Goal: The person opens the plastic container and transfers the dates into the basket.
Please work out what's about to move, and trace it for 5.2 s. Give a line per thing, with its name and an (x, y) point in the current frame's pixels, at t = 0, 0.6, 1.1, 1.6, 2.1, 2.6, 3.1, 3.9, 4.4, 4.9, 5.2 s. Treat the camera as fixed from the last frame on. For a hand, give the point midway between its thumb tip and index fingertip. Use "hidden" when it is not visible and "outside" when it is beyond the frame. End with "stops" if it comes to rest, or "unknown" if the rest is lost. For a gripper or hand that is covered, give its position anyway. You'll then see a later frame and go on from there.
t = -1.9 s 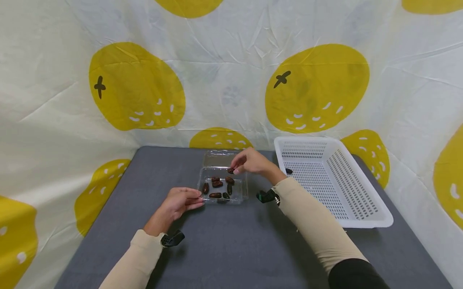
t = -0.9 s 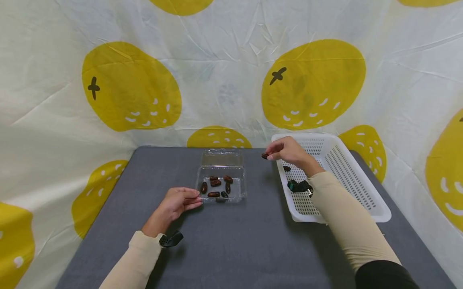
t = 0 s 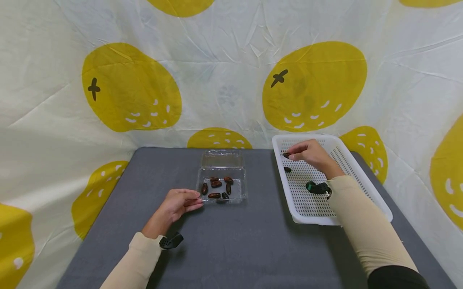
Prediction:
dark brown date: (287, 155) (295, 155) (298, 157) (297, 159) (296, 160) (297, 162) (296, 164) (292, 168) stops
right hand: (294, 155) (301, 155) (305, 156) (304, 159) (303, 161) (303, 162) (303, 164) (294, 152) (269, 148) (241, 158) (229, 170)

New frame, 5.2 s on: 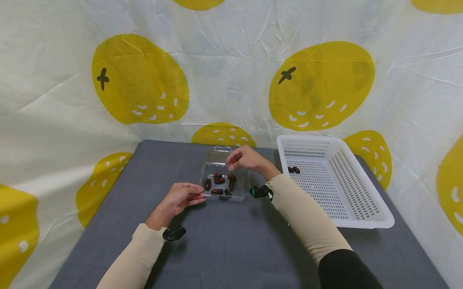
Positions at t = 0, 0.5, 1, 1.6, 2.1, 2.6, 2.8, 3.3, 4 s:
dark brown date: (217, 192) (217, 192) (215, 192) (214, 190) (214, 185) (219, 176) (223, 173) (237, 166) (259, 160)
right hand: (232, 168) (219, 187) (218, 193) (218, 193) (219, 187) (224, 179) (228, 175) (243, 167) (265, 160)

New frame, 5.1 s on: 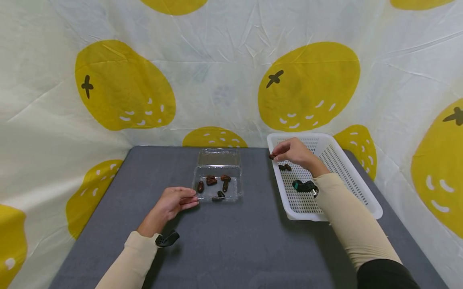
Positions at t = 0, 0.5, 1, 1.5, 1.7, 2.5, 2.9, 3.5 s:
dark brown date: (273, 157) (281, 157) (286, 158) (290, 160) (292, 160) (295, 162) stops
right hand: (278, 157) (286, 158) (292, 159) (297, 160) (298, 161) (301, 163) stops

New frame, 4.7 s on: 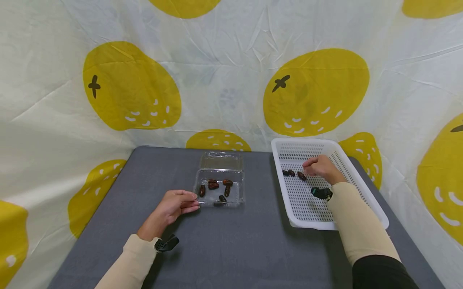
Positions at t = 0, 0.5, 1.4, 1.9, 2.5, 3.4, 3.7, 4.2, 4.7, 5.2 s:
dark brown date: (213, 185) (213, 185) (213, 185) (213, 185) (211, 189) (216, 181) (224, 175) (239, 167) (257, 160) (270, 158)
right hand: (309, 169) (292, 158) (230, 173) (217, 185) (215, 190) (221, 184) (229, 178) (244, 169) (263, 163) (276, 161)

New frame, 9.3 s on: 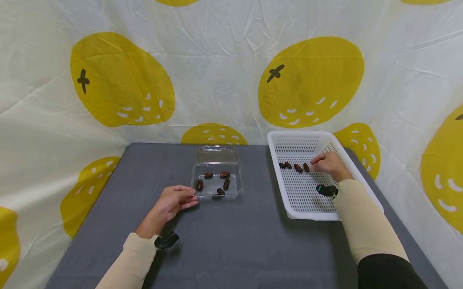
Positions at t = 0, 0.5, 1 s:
right hand: (316, 165) (301, 152) (266, 146)

